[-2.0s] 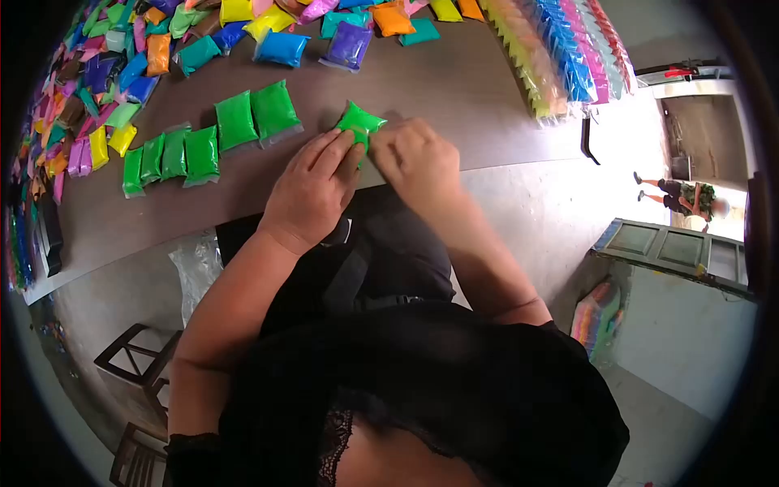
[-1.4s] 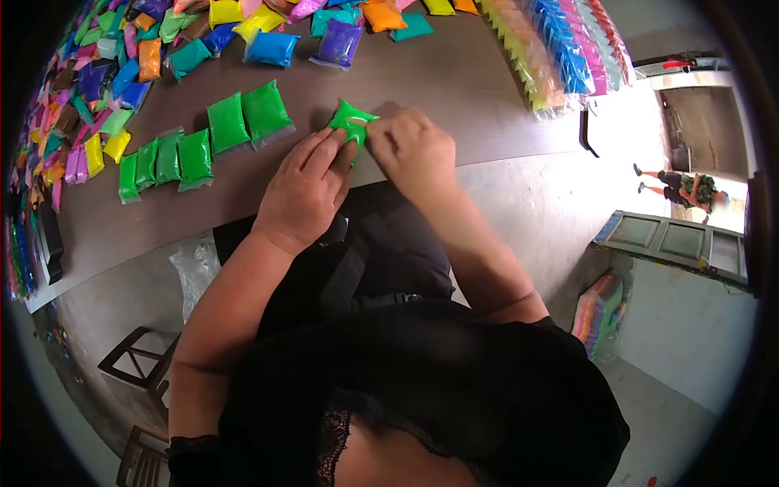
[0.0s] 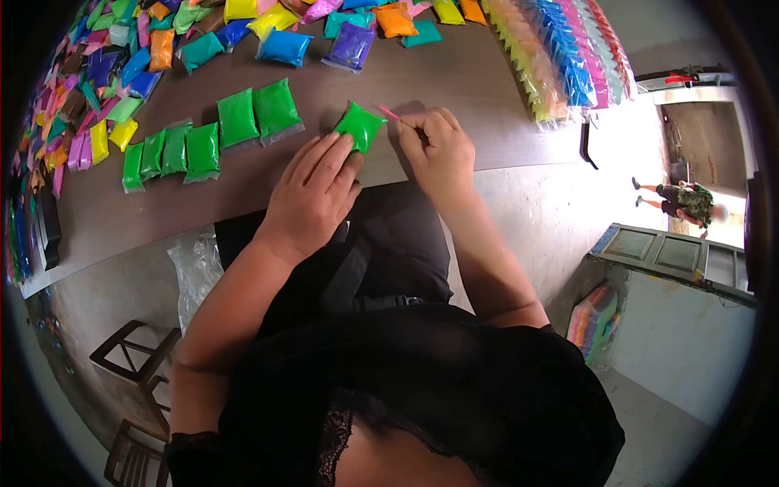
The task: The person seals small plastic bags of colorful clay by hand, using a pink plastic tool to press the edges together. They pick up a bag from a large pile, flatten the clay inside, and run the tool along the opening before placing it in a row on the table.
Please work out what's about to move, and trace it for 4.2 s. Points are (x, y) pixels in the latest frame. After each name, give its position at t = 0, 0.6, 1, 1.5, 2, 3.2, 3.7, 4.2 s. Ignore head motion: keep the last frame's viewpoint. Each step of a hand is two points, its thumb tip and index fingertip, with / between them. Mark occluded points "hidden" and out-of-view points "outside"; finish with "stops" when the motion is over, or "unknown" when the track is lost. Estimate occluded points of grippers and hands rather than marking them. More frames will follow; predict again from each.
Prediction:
pink plastic tool: (391, 114) (369, 134) (364, 134) (368, 119) (367, 117) (404, 94) (367, 119) (401, 85)
left hand: (354, 187)/(357, 156) (345, 192)/(356, 159) (344, 190)/(354, 160) (339, 187)/(350, 165) (341, 191)/(354, 162) (352, 137)/(355, 104) (351, 133)/(358, 104) (366, 133)/(361, 103)
right hand: (401, 128)/(406, 126) (383, 140)/(384, 134) (380, 137)/(380, 136) (378, 129)/(381, 126) (373, 127)/(379, 128) (411, 106)/(415, 102) (387, 122)/(388, 117) (409, 98)/(411, 94)

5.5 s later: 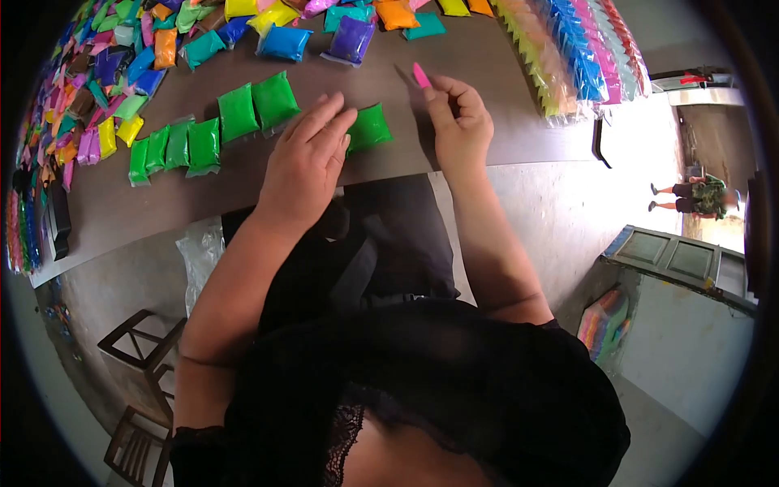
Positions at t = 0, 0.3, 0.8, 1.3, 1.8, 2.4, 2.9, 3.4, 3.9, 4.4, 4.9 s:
small bag of green clay: (364, 128) (370, 135) (367, 135) (368, 135) (368, 136) (375, 168) (347, 116) (356, 112) (355, 111) (355, 113) (359, 107)
pink plastic tool: (422, 78) (435, 99) (387, 118) (387, 111) (402, 97) (417, 86) (414, 88) (409, 85) (365, 99) (355, 98) (405, 64)
left hand: (350, 144)/(353, 114) (355, 158)/(358, 131) (370, 175)/(375, 146) (373, 176)/(377, 147) (373, 179)/(377, 145) (380, 187)/(382, 143) (375, 169)/(374, 126) (353, 160)/(363, 131) (355, 158)/(367, 129) (354, 161)/(367, 131) (359, 125)/(358, 89)
right hand: (428, 93)/(431, 87) (443, 113)/(443, 108) (406, 122)/(409, 118) (404, 121)/(404, 117) (411, 107)/(414, 106) (427, 100)/(431, 98) (424, 99)/(429, 99) (420, 95)/(423, 93) (379, 97)/(380, 94) (372, 92)/(373, 89) (414, 75)/(417, 71)

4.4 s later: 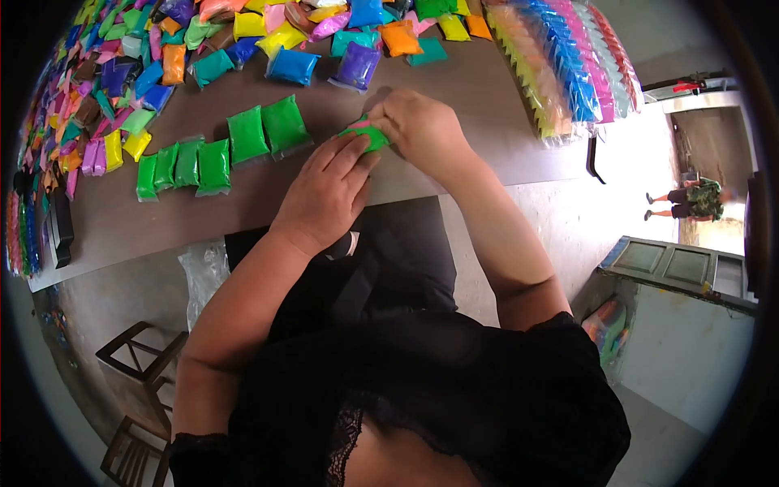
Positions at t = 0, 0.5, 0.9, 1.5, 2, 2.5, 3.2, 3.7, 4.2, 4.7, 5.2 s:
small bag of green clay: (363, 139) (367, 134) (370, 139) (367, 142) (365, 141) (364, 145) (358, 150) stops
pink plastic tool: (362, 124) (410, 91) (402, 96) (377, 129) (368, 129) (379, 125) (417, 102) (411, 104) (366, 144) (356, 118) (419, 105)
left hand: (361, 185)/(374, 157) (367, 151)/(367, 116) (370, 175)/(374, 145) (371, 176)/(373, 146) (372, 176)/(373, 145) (371, 176)/(373, 146) (354, 166)/(352, 136) (363, 187)/(366, 152) (365, 194)/(370, 161) (365, 192)/(371, 161) (369, 183)/(369, 134)
right hand: (379, 119)/(379, 115) (418, 102)/(421, 98) (414, 106)/(415, 101) (390, 132)/(393, 131) (384, 130)/(387, 128) (391, 131)/(394, 128) (424, 114)/(427, 111) (419, 118)/(424, 113) (388, 144)/(387, 138) (373, 121)/(373, 118) (407, 116)/(413, 103)

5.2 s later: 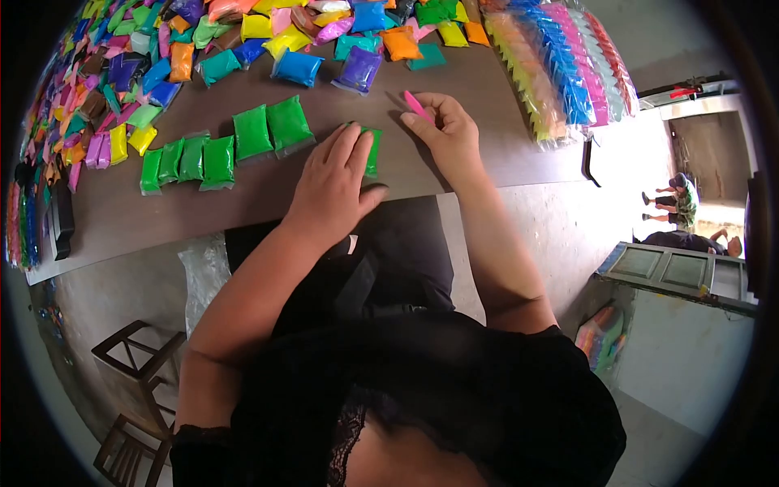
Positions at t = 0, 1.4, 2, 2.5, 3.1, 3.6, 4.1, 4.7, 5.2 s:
small bag of green clay: (363, 151) (407, 160) (371, 158) (371, 158) (376, 161) (375, 157) (376, 158) (383, 158) (384, 159)
pink plastic tool: (417, 107) (453, 120) (414, 129) (441, 173) (399, 142) (392, 155) (393, 155) (395, 149) (394, 161)
left hand: (369, 182)/(370, 133) (408, 178)/(422, 159) (360, 151)/(361, 121) (368, 199)/(365, 183) (379, 196)/(386, 173) (381, 191)/(388, 167) (382, 191)/(387, 168) (376, 189)/(388, 169) (377, 186)/(386, 170)
right hand: (406, 117)/(413, 105) (431, 132)/(426, 127) (423, 138)/(419, 143) (443, 188)/(443, 183) (413, 150)/(415, 144) (404, 162)/(409, 161) (405, 163)/(408, 159) (409, 152)/(408, 149) (407, 165)/(405, 163)

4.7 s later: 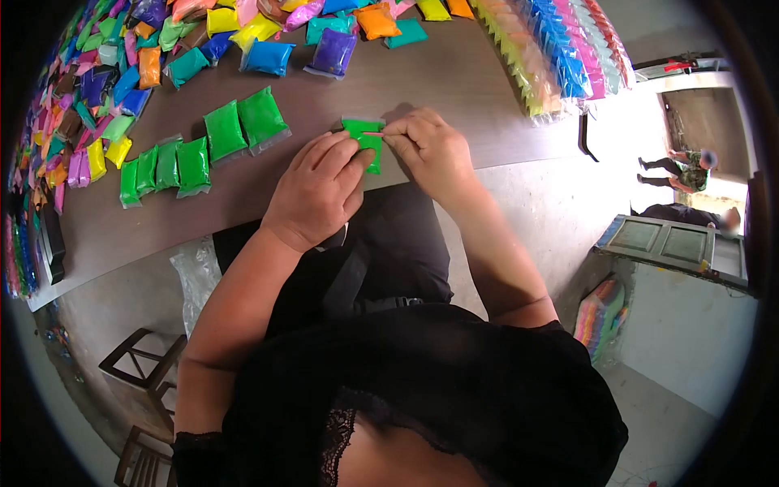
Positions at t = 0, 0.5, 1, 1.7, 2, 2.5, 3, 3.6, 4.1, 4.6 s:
small bag of green clay: (362, 145) (363, 146) (365, 146) (360, 150) (358, 154) (375, 192) (351, 110) (352, 118) (349, 141) (350, 153)
pink plastic tool: (376, 134) (376, 147) (376, 160) (356, 120) (346, 132) (412, 87) (411, 88) (416, 88) (413, 87) (407, 89)
left hand: (358, 179)/(369, 156) (359, 175)/(367, 157) (357, 175)/(358, 163) (363, 198)/(374, 161) (362, 201)/(373, 164) (371, 204)/(391, 169) (352, 140)/(351, 77) (384, 164)/(367, 101) (374, 199)/(361, 126) (364, 207)/(351, 135)
right hand: (392, 136)/(390, 133) (390, 150)/(388, 148) (394, 157)/(393, 154) (386, 117)/(381, 113) (365, 123)/(357, 119) (421, 98)/(422, 94) (418, 100)/(421, 95) (422, 99)/(424, 94) (421, 98)/(423, 95) (417, 101)/(416, 95)

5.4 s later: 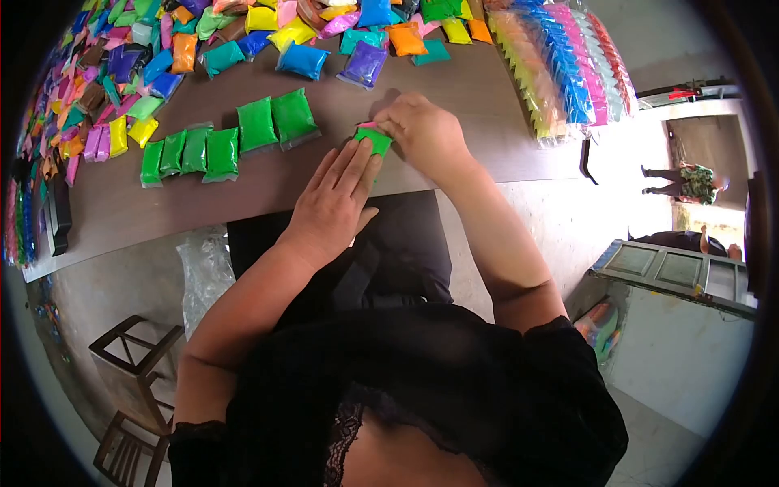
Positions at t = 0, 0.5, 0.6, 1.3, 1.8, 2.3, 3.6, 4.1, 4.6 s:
small bag of green clay: (369, 149) (362, 158) (358, 161) (401, 144) (404, 145) (392, 152) (371, 144) (373, 151) (368, 146)
pink plastic tool: (369, 125) (385, 156) (385, 151) (465, 108) (503, 104) (460, 124) (389, 121) (418, 113) (433, 106)
left hand: (370, 211)/(376, 158) (361, 204)/(364, 126) (361, 199)/(361, 122) (412, 155)/(425, 143) (387, 107)/(409, 114) (403, 162)/(403, 139) (364, 165)/(369, 149) (372, 168)/(375, 116) (379, 167)/(373, 117)
right hand: (386, 123)/(384, 117) (386, 165)/(375, 137) (382, 167)/(373, 142) (441, 120)/(433, 118) (464, 112)/(453, 114) (428, 137)/(425, 134) (400, 140)/(403, 132) (419, 130)/(419, 107) (433, 122)/(438, 104)

